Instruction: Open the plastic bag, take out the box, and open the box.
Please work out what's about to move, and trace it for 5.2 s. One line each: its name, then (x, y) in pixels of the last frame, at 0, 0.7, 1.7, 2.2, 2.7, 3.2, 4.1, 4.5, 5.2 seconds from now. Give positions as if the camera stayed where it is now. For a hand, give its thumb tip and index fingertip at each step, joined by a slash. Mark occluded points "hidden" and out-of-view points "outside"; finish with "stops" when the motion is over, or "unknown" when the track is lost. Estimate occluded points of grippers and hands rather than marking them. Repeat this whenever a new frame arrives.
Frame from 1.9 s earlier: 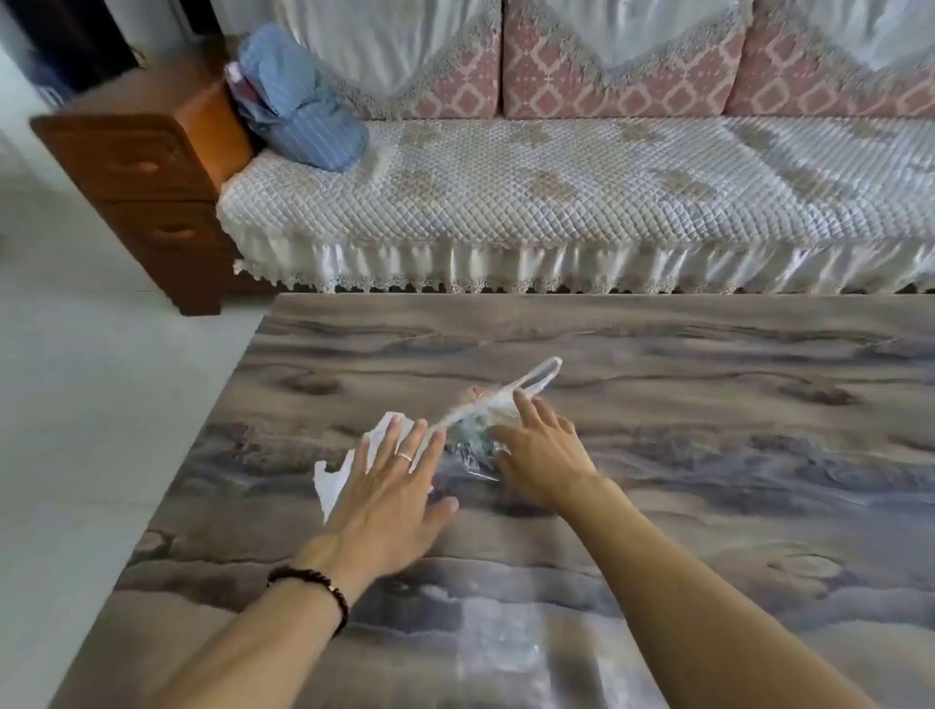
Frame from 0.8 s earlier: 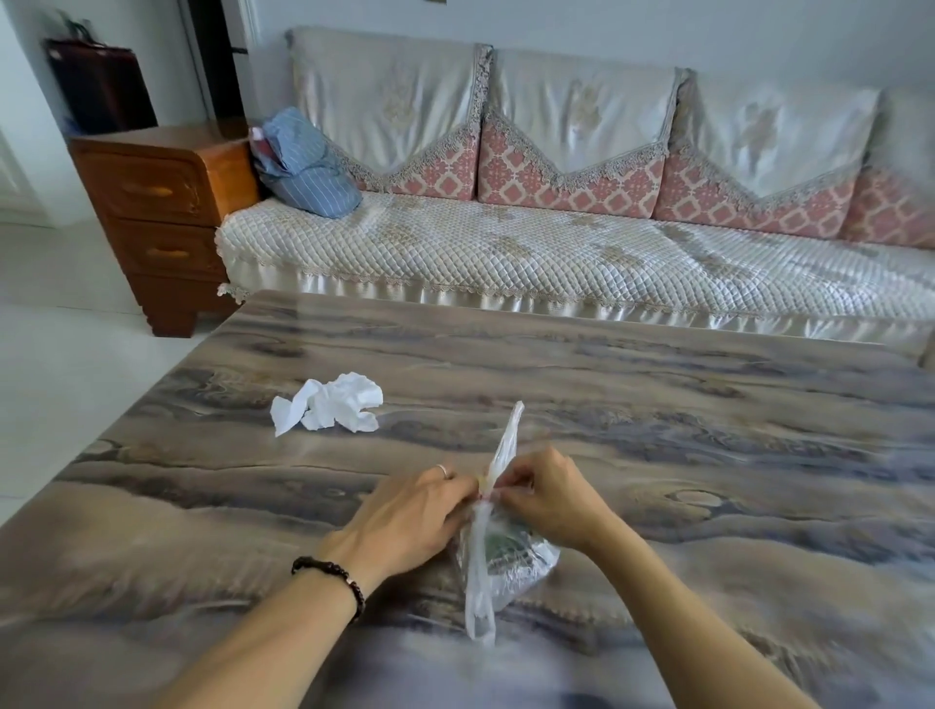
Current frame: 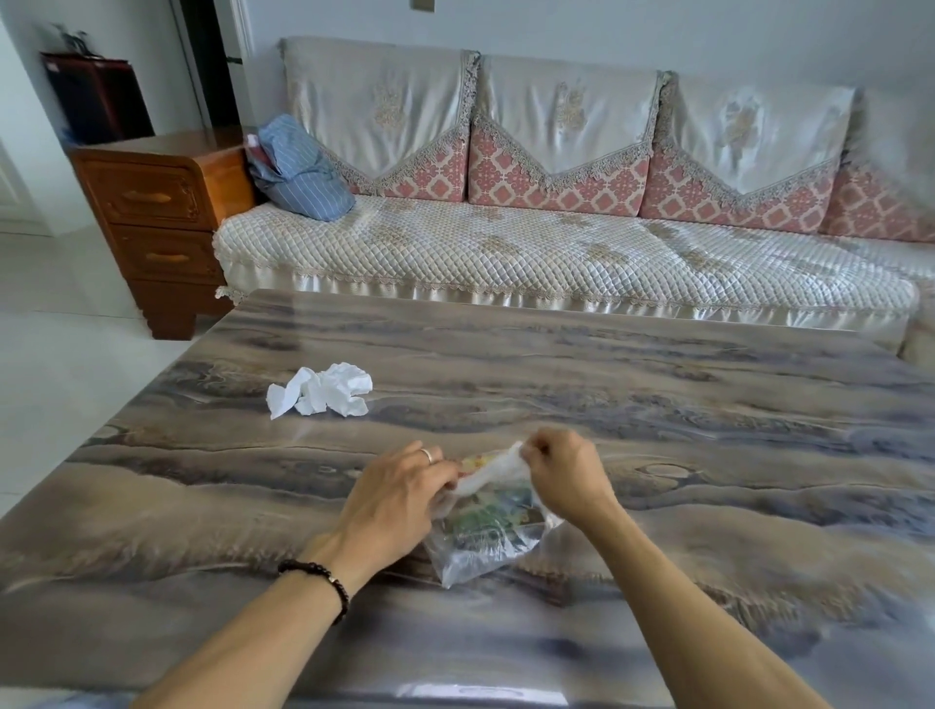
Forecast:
translucent plastic bag: (489, 515) (501, 508) (486, 500) (468, 503) (484, 526) (389, 474) (298, 406) stops
yellow-green box lid: (489, 515) (469, 514) (469, 514) (469, 514) (447, 498) (387, 412) (414, 399) (455, 507) (409, 495)
cardboard box base: hidden hidden hidden hidden (471, 522) (413, 424) (439, 413) (468, 517) (407, 512)
left hand: (433, 500)/(445, 495) (409, 555)/(432, 546) (462, 528)/(458, 529) (451, 549)/(417, 565) (439, 533)/(431, 495) (322, 494)/(335, 459) (367, 447)/(357, 410) (460, 540)/(432, 456) (430, 541)/(382, 445)
right hand: (526, 446)/(527, 467) (595, 443)/(581, 443) (513, 498)/(508, 477) (495, 458)/(506, 446) (452, 517)/(478, 486) (415, 401)/(430, 407) (457, 382)/(461, 391) (480, 474)/(495, 467) (410, 536)/(433, 456)

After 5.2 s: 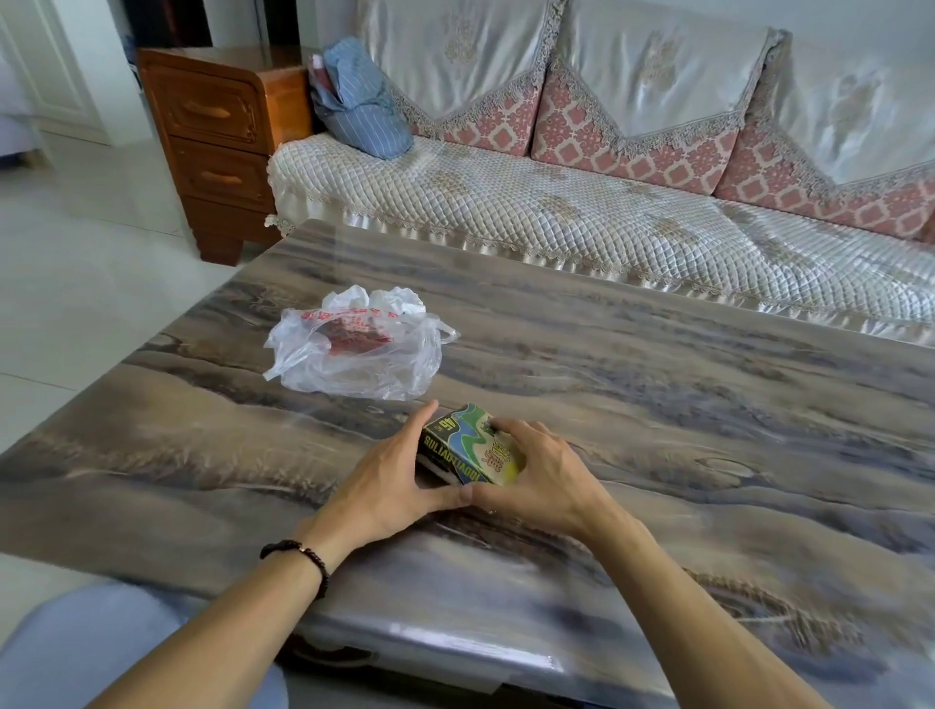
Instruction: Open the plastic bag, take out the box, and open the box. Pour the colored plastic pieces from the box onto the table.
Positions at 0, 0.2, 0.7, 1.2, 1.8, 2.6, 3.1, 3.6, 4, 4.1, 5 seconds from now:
yellow-green box lid: (472, 447) (457, 445) (469, 402) (441, 388) (409, 360) stops
cardboard box base: (459, 465) (442, 479) (419, 459) (365, 451) (355, 456) (350, 465) (344, 471) (354, 466) (343, 455) (344, 456) (307, 465)
small white paper slip: hidden hidden (413, 436) (413, 436) (366, 437) (333, 387) stops
colored plastic cone pieces: hidden hidden (359, 461) (359, 461) (359, 461) (351, 458) (340, 465) (352, 456) (354, 453) (354, 454) (361, 439)
left hand: (481, 498)/(438, 393) (447, 492)/(426, 397) (440, 506)/(394, 396) (363, 489)/(343, 387) (371, 494)/(328, 373) (370, 500)/(341, 395) (362, 509)/(330, 393) (364, 505)/(332, 395) (342, 500)/(321, 409) (342, 503)/(322, 409) (316, 501)/(294, 408)
right hand: (462, 489)/(488, 413) (452, 482)/(470, 415) (496, 374)/(501, 370) (489, 375)/(478, 395) (381, 442)/(356, 418) (346, 448)/(349, 420) (321, 462)/(332, 430) (340, 423)/(353, 424) (399, 399)/(410, 406) (394, 405)/(406, 403) (297, 427)/(329, 444)

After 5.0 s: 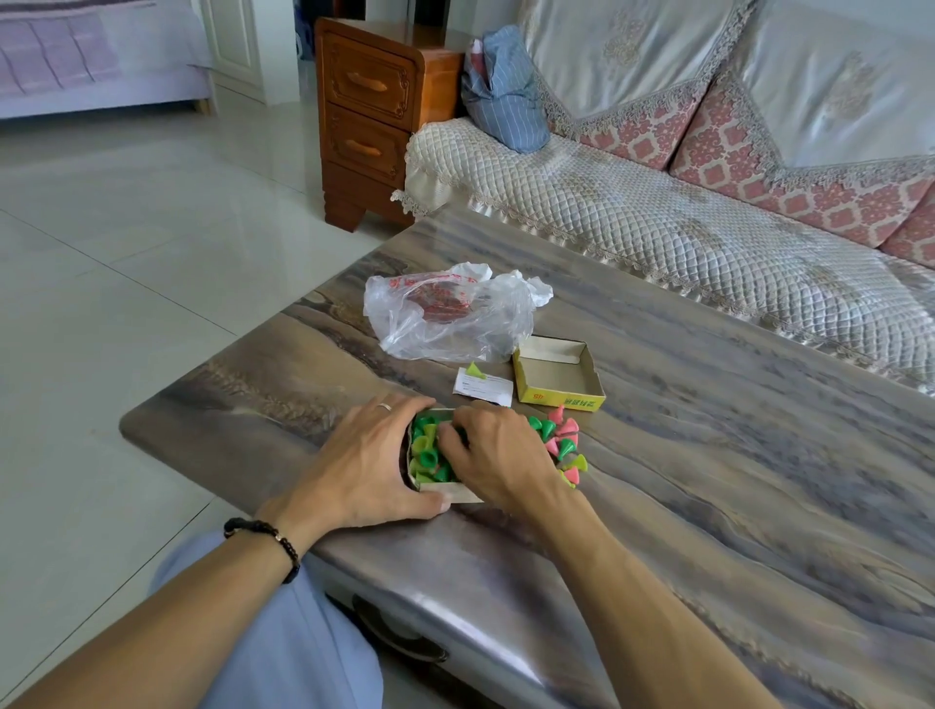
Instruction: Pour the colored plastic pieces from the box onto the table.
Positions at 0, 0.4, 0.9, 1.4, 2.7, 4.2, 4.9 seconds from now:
cardboard box base: (446, 459) (464, 453) (457, 442) (440, 444) (435, 437) (438, 437) (465, 436)
colored plastic cone pieces: (497, 444) (461, 448) (451, 439) (553, 440) (563, 443) (560, 434) (549, 468)
left hand: (452, 499)/(440, 396) (457, 497)/(437, 392) (461, 486)/(421, 369) (458, 487)/(428, 383) (456, 482)/(423, 380) (458, 481)/(424, 381) (452, 484)/(417, 363)
right hand: (441, 417)/(467, 442) (515, 371)/(534, 415) (482, 388)/(490, 399) (445, 396)/(464, 421) (433, 397)/(451, 422) (434, 408)/(467, 437) (513, 383)/(525, 402)

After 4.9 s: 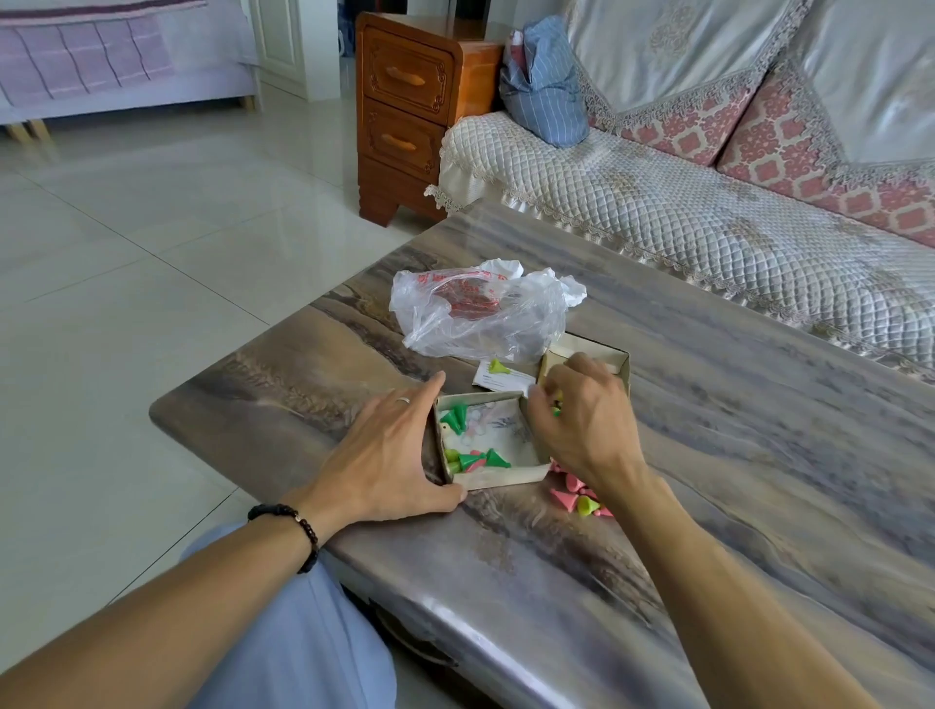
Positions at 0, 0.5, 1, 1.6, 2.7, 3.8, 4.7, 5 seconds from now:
cardboard box base: (488, 440) (481, 454) (492, 439) (476, 441) (481, 441) (461, 436) (465, 410) (442, 388)
colored plastic cone pieces: (576, 479) (583, 458) (587, 472) (585, 487) (581, 478) (573, 452) stops
printed Chinese checkers sheet: (492, 434) (492, 434) (492, 434) (492, 434) (492, 434) (440, 422) (434, 364) (441, 326)
left hand: (472, 490)/(441, 362) (469, 489)/(445, 364) (474, 488)/(448, 370) (469, 489)/(447, 364) (469, 487)/(446, 371) (469, 485)/(445, 361) (458, 459)/(414, 348) (448, 422)/(400, 322)
right hand: (541, 387)/(552, 407) (448, 463)/(439, 438) (509, 402)/(516, 396) (472, 457)/(466, 419) (484, 422)/(489, 425) (452, 447)/(470, 449) (490, 369)/(489, 385) (497, 331)/(481, 343)

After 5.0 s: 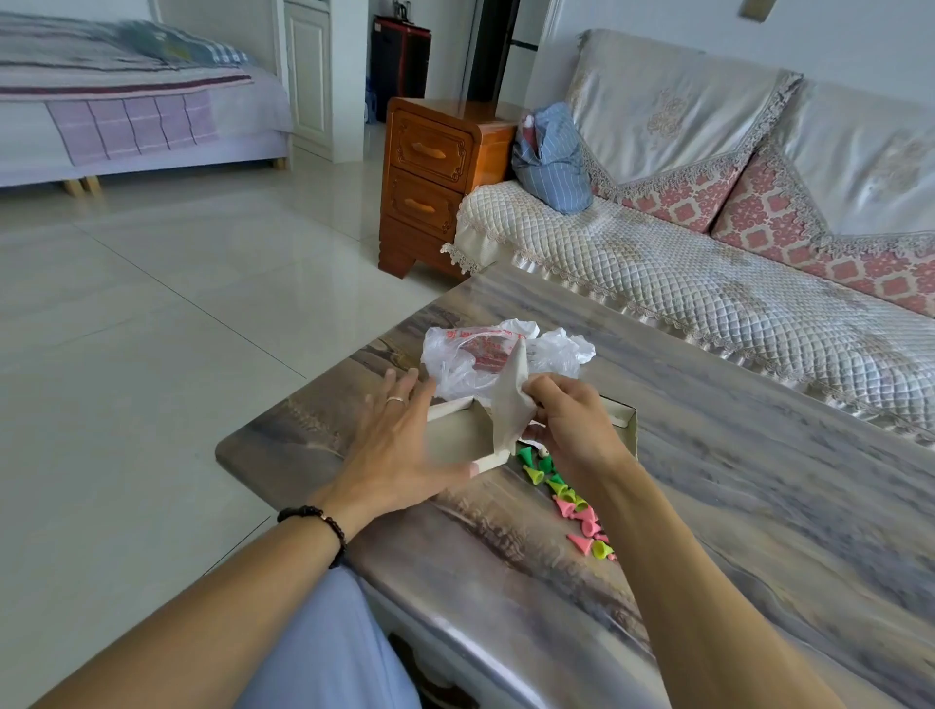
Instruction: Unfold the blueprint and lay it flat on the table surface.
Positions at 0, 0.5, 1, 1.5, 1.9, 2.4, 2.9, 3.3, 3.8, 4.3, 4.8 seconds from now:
cardboard box base: (465, 436) (429, 429) stops
printed Chinese checkers sheet: (510, 398) (655, 454) outside outside outside outside outside outside outside outside outside
left hand: (478, 467)/(437, 377) (572, 411)/(585, 430) (753, 494)/(758, 472) outside outside outside outside outside (756, 491)/(755, 515) (862, 550)/(892, 570) (906, 569)/(893, 588)
right hand: (523, 389)/(509, 399) (593, 450)/(585, 440) (870, 463)/(857, 489) outside outside outside outside outside outside outside outside

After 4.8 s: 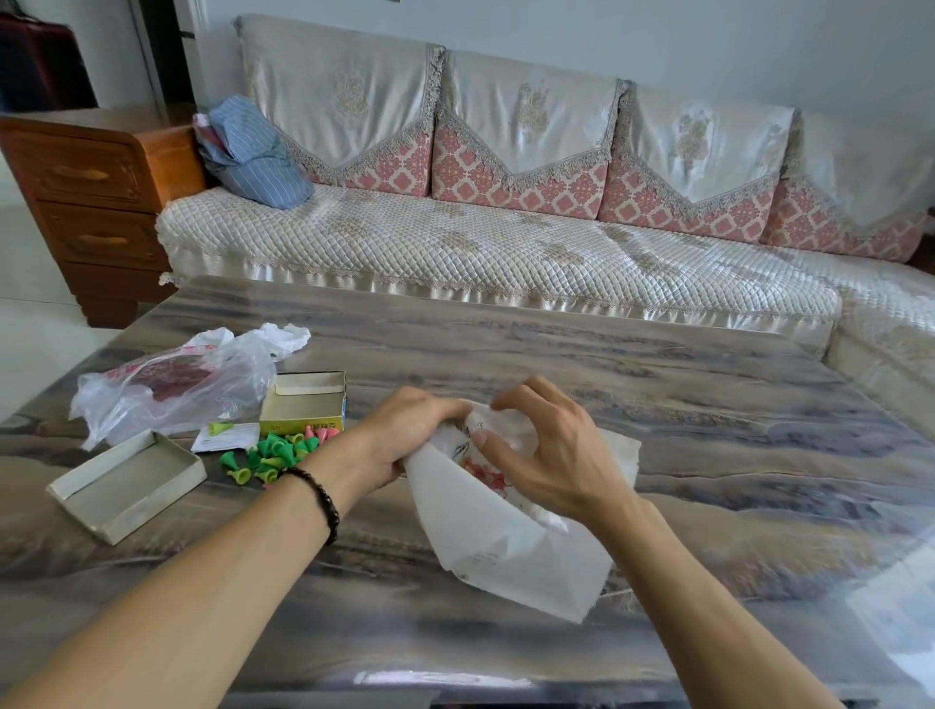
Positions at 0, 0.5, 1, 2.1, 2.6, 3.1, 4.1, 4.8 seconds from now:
printed Chinese checkers sheet: (514, 509) (501, 430) (501, 473) (524, 466) (534, 461) (543, 461) (544, 459) (546, 449)
left hand: (475, 410)/(474, 427) (431, 361)/(440, 392) (477, 374)/(486, 403) (477, 366)/(481, 376) (485, 380)/(490, 384) (541, 414)/(527, 383) (561, 437)/(537, 398) (525, 465)/(504, 417)
right hand: (479, 428)/(491, 408) (545, 445)/(553, 449) (528, 377)/(569, 349) (610, 393)/(614, 403) (622, 386)/(628, 392) (606, 370)/(605, 374) (571, 411)/(592, 391) (593, 444)/(614, 423)

